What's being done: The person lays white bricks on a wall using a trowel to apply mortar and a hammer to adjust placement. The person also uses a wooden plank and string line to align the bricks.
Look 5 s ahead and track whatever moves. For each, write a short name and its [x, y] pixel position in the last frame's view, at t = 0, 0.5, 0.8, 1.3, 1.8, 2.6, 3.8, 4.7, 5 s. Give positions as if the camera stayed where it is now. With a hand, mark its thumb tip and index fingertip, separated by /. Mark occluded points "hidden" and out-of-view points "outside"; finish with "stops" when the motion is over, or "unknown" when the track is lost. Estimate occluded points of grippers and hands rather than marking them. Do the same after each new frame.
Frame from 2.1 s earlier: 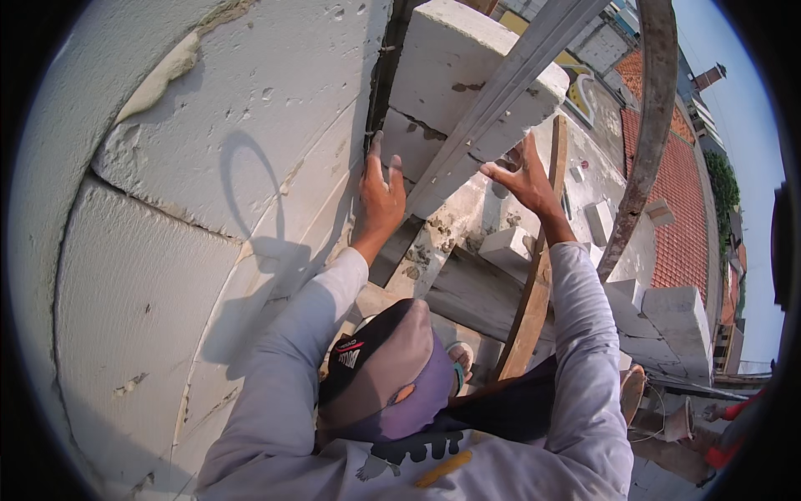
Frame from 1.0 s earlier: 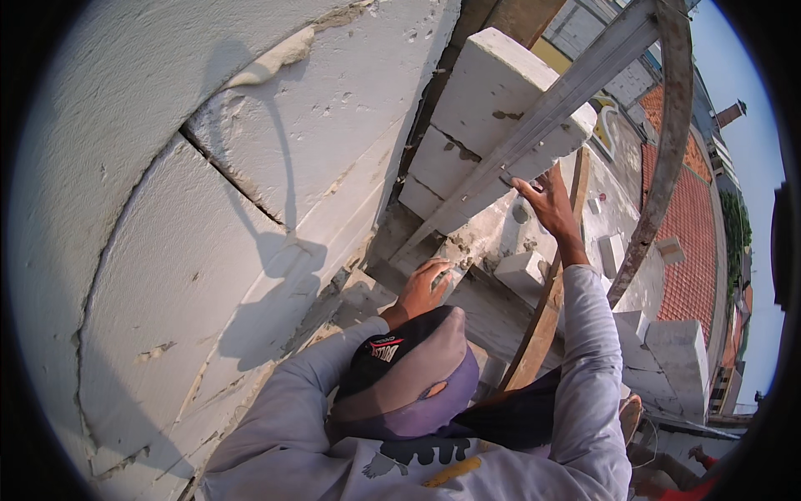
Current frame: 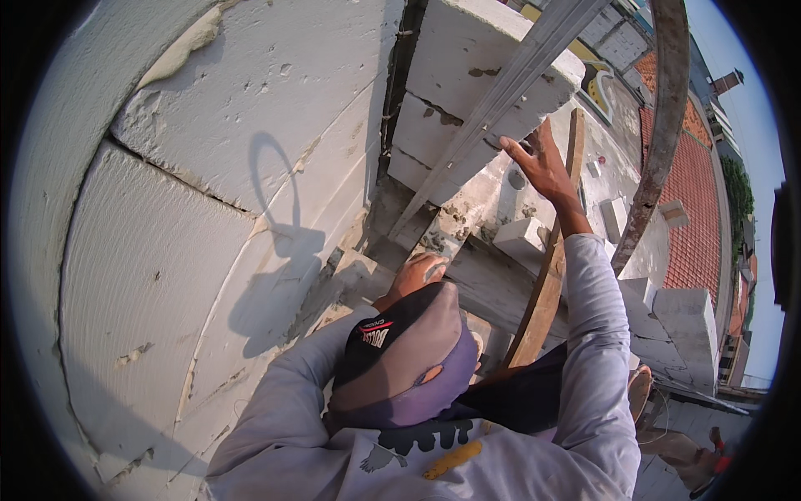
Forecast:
left hand: [442, 268]/[442, 258] [421, 131]/[406, 99] [422, 109]/[402, 78] [423, 112]/[402, 84] [415, 126]/[394, 93] [383, 216]/[376, 192] [462, 355]/[441, 336] outside outside
right hand: [502, 139]/[539, 105] [539, 108]/[588, 71] [538, 108]/[583, 68] [539, 109]/[586, 70] [538, 107]/[582, 70] [510, 183]/[529, 151] [541, 381]/[542, 350] [678, 370]/[665, 340] [678, 369]/[662, 341]

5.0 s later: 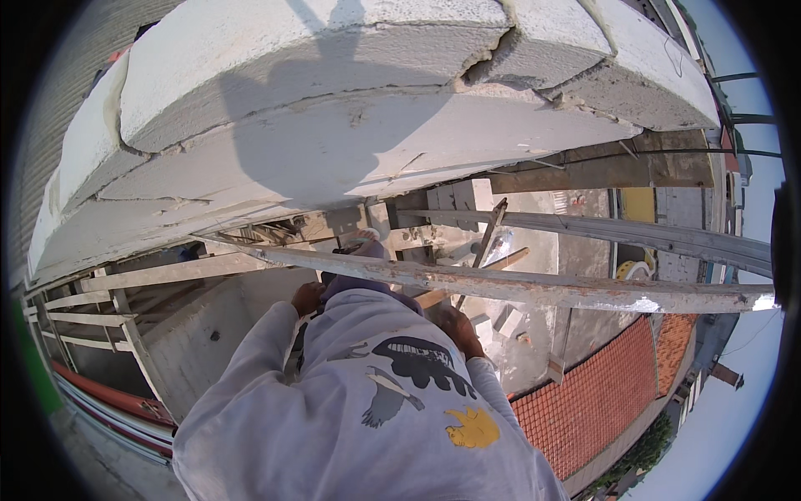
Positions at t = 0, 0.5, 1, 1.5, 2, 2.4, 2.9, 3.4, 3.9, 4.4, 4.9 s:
left hand: [324, 300]/[325, 291] [321, 285]/[320, 278] [327, 267]/[330, 260] [355, 258]/[359, 251] [413, 230]/[409, 224] [437, 269]/[437, 264] [422, 257]/[420, 251] [437, 267]/[432, 262] [414, 252]/[412, 246] [450, 254]/[446, 251] [447, 313]/[443, 306]
right hand: [439, 321]/[441, 309] [438, 312]/[440, 301] [426, 311]/[427, 306] [401, 346]/[397, 338] [387, 353]/[381, 345] [397, 358]/[384, 351] [373, 383]/[347, 370] [372, 377]/[344, 361] [383, 370]/[351, 357] [379, 350]/[356, 345] [369, 360]/[360, 348]

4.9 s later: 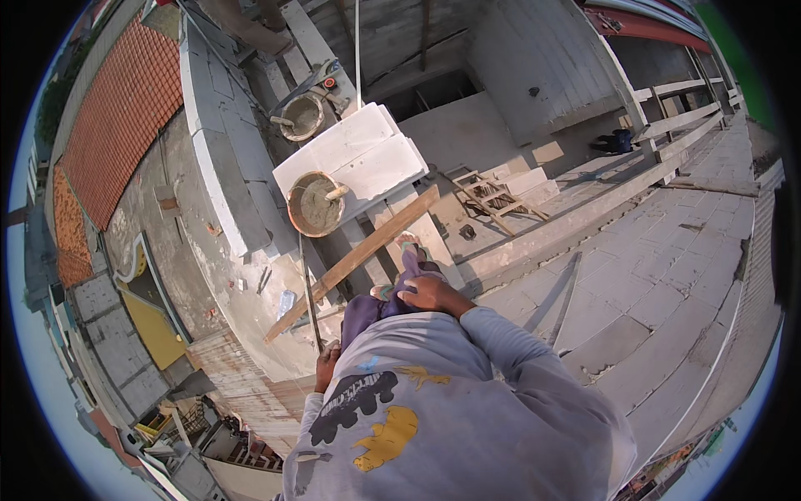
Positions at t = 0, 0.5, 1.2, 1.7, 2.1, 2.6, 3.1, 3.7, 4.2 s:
long wooden plank: [357, 257] [357, 257] [357, 257] [357, 257] [357, 257] [357, 257] [357, 257] [330, 287] [345, 300]
left hand: [337, 346]/[341, 342] [345, 329]/[348, 326] [349, 346]/[351, 343] [375, 351]/[379, 345] [386, 352]/[391, 345] [380, 341]/[384, 335] [414, 311]/[403, 318] [406, 306]/[401, 315] [406, 307]/[401, 315]
right hand: [400, 296]/[409, 285] [453, 306]/[455, 308] [461, 233]/[460, 237] [441, 234]/[440, 224] [449, 249]/[445, 242] [421, 260]/[423, 246] [375, 277]/[370, 263] [360, 271]/[339, 258] [369, 274]/[348, 266]

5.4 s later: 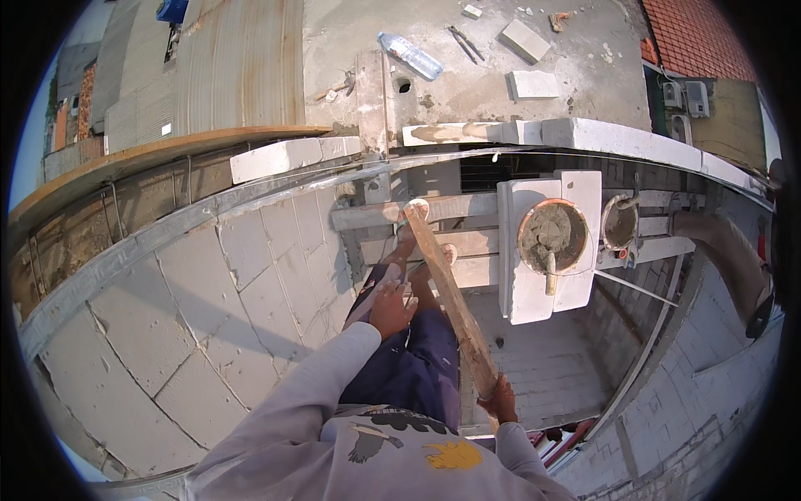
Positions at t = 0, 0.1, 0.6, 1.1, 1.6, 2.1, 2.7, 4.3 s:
long wooden plank: [458, 313] [464, 328] [570, 342] hidden [694, 481] [123, 443] [727, 412] [761, 202]
left hand: [415, 302]/[404, 284] [425, 303]/[413, 288] [567, 396]/[571, 336] unknown
right hand: [476, 400]/[498, 373] [480, 426]/[503, 399] [508, 473]/[553, 450] outside/[671, 449] outside/[688, 450] [438, 414]/[524, 366] [536, 416]/[566, 411] [559, 412]/[559, 403]

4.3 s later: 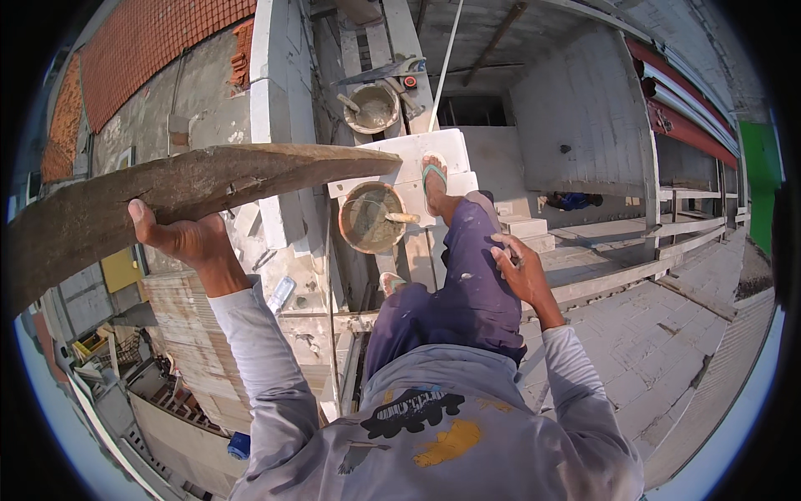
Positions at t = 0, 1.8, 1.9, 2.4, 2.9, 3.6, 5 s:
long wooden plank: [188, 185] [331, 266] [329, 262] [280, 233] [199, 171] [215, 171] [226, 188]
wooden-handled claw hammer: [408, 100] [412, 108] [413, 106] [442, 98] [511, 240] [502, 331] [442, 162]
left hand: [137, 210]/[139, 182] [115, 213]/[120, 225] [110, 219]/[116, 229] [92, 270]/[103, 255] [165, 177]/[154, 164] [173, 180]/[181, 147] [118, 222]/[140, 187]
right hand: [493, 251]/[493, 239] [424, 127]/[424, 113] [429, 127]/[430, 117] [457, 127]/[457, 126] [536, 300]/[523, 272] [513, 303]/[480, 292] [438, 154]/[434, 155]

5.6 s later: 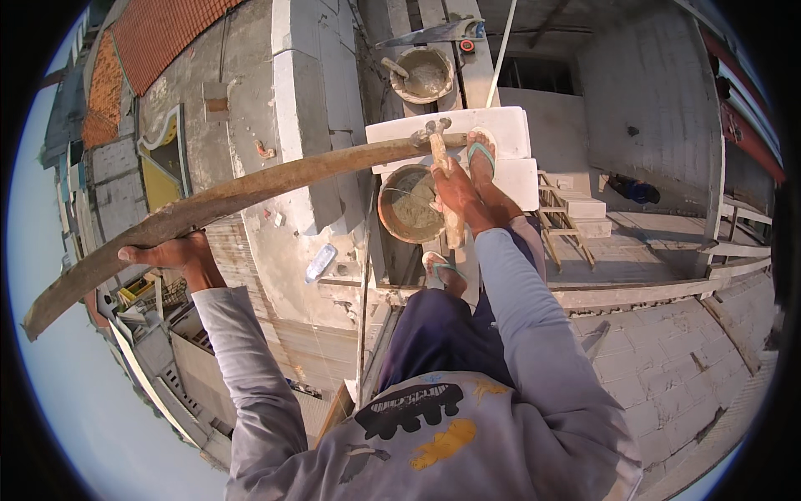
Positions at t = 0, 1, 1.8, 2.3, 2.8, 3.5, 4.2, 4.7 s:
long wooden plank: [223, 200] [145, 221] [151, 389] [184, 454] [91, 398] [82, 302] [105, 293] [127, 310]
wooden-handled claw hammer: [444, 175] [547, 207] [555, 334] [570, 348] [585, 399] [495, 280] [494, 338] [582, 367]
left hand: [123, 258]/[147, 212] [143, 251]/[153, 196] unknown
right hand: [435, 167]/[445, 161] [536, 204]/[538, 200] [539, 337]/[540, 328] [566, 344]/[566, 339] [506, 422]/[571, 357] [460, 289]/[464, 238] [483, 347]/[486, 320] [574, 365]/[575, 359]

